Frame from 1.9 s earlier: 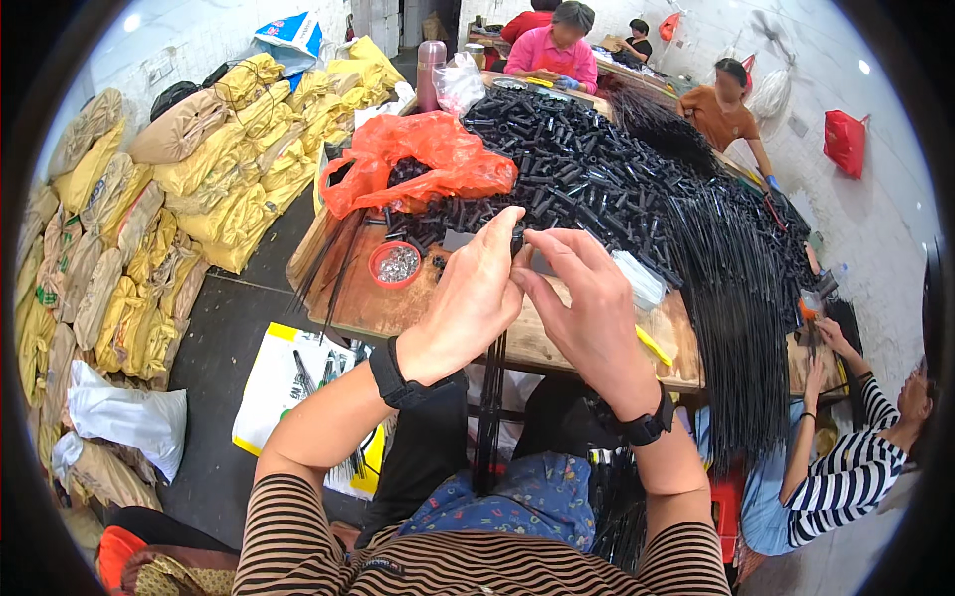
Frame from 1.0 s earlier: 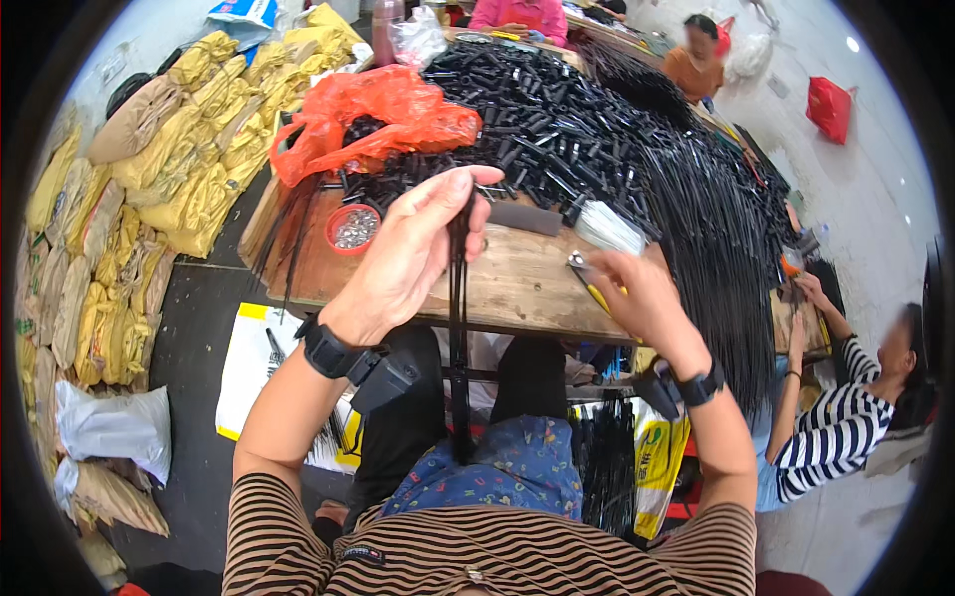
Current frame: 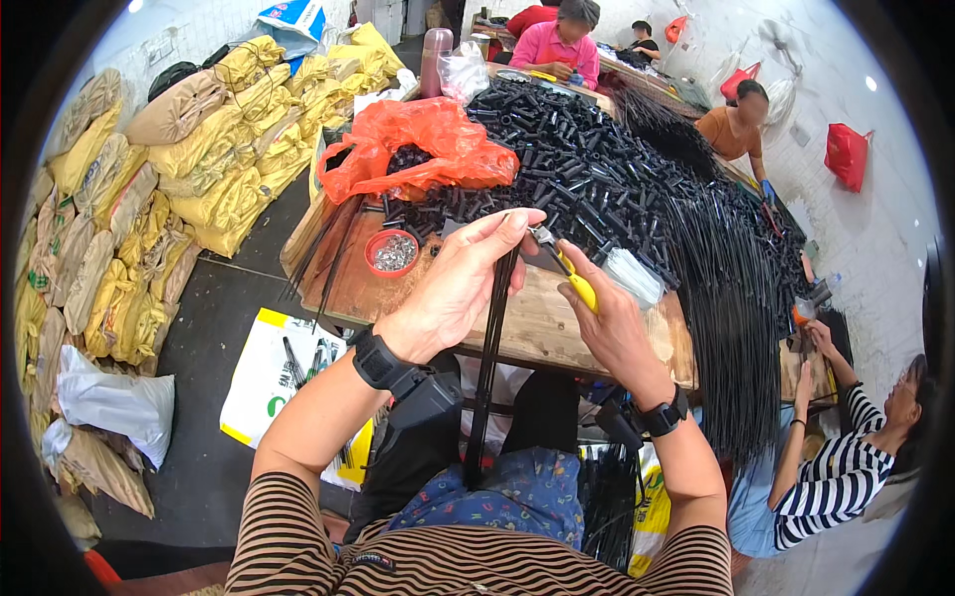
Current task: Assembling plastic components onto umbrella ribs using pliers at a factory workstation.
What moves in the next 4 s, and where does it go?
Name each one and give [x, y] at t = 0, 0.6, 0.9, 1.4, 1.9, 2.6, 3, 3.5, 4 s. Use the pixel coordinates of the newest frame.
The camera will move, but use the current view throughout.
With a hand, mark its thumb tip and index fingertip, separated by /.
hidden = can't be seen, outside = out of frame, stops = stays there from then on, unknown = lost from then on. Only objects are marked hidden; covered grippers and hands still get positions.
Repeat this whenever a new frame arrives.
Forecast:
yellow-handled pliers: [567, 268] [569, 300] [576, 262] [571, 260] [561, 260] [563, 259] [563, 287] [576, 287] [556, 291]
black umbrella rib assembly: [489, 358] [497, 355] [480, 355] [476, 355] [474, 354] [477, 354] [480, 356] [479, 359] [470, 363]
left hand: [519, 217]/[544, 219] [529, 217]/[552, 226] [510, 215]/[532, 225] [502, 210]/[525, 223] [497, 207]/[523, 219] [499, 205]/[527, 219] [505, 208]/[537, 233] [517, 217]/[540, 241] [496, 215]/[521, 236]
right hand: [563, 289]/[567, 242] [559, 343]/[548, 317] [594, 292]/[608, 238] [593, 297]/[601, 240] [579, 294]/[591, 238] [583, 296]/[595, 243] [576, 305]/[544, 312] [600, 282]/[560, 292] [572, 293]/[536, 312]

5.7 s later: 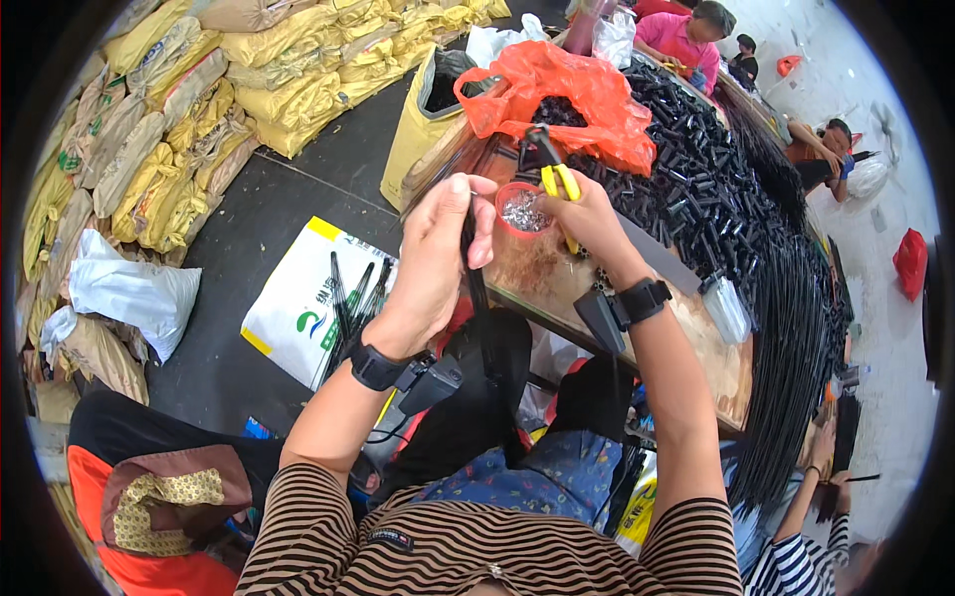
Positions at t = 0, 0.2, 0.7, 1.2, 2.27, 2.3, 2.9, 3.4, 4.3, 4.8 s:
yellow-handled pliers: [557, 179] [591, 186] [640, 206] [653, 208] [671, 283] [673, 283] [673, 282] [680, 275] [685, 321] [690, 323]
black umbrella rib assembly: [486, 328] [510, 322] [541, 318] [546, 323] [561, 336] [561, 336] [561, 338] [559, 336] [283, 293] [338, 366]
left hand: [460, 178]/[494, 191] [507, 174]/[540, 187] [571, 178]/[602, 193] [588, 187]/[611, 195] [626, 197]/[636, 223] [628, 197]/[638, 224] [621, 195]/[636, 223] [633, 203]/[637, 231] [280, 264]/[300, 273] [351, 373]/[352, 376]
right hand: [538, 201]/[545, 191] [560, 202]/[562, 190] [595, 200]/[599, 192] [603, 209]/[609, 196] [672, 280]/[650, 288] [677, 278]/[652, 286] [669, 282]/[642, 253] [667, 286]/[662, 271] [674, 325]/[696, 308] [680, 327]/[701, 306]

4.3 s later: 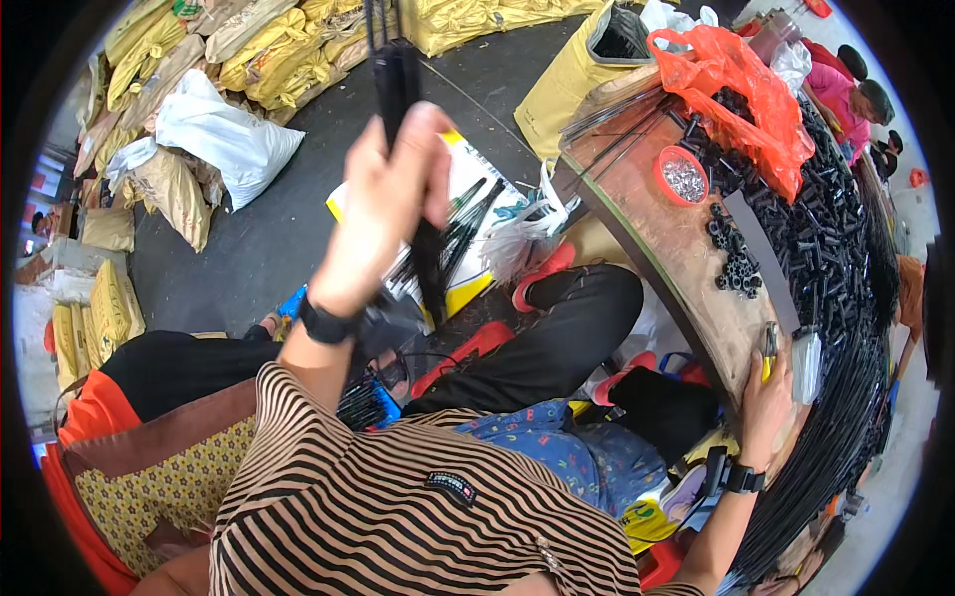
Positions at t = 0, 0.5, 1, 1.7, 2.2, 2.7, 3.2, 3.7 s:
black umbrella rib assembly: [407, 156] [422, 259] [420, 229] [414, 210] stops
black umbrella rib assembly: hidden hidden hidden hidden [403, 313] [407, 324] [422, 322] [445, 306]
left hand: [435, 112]/[446, 135] [428, 272]/[428, 276] [424, 315]/[424, 320] [409, 313]/[411, 310] [403, 331]/[405, 324] [426, 338]/[424, 336] [429, 327]/[432, 329] [444, 317]/[444, 318]

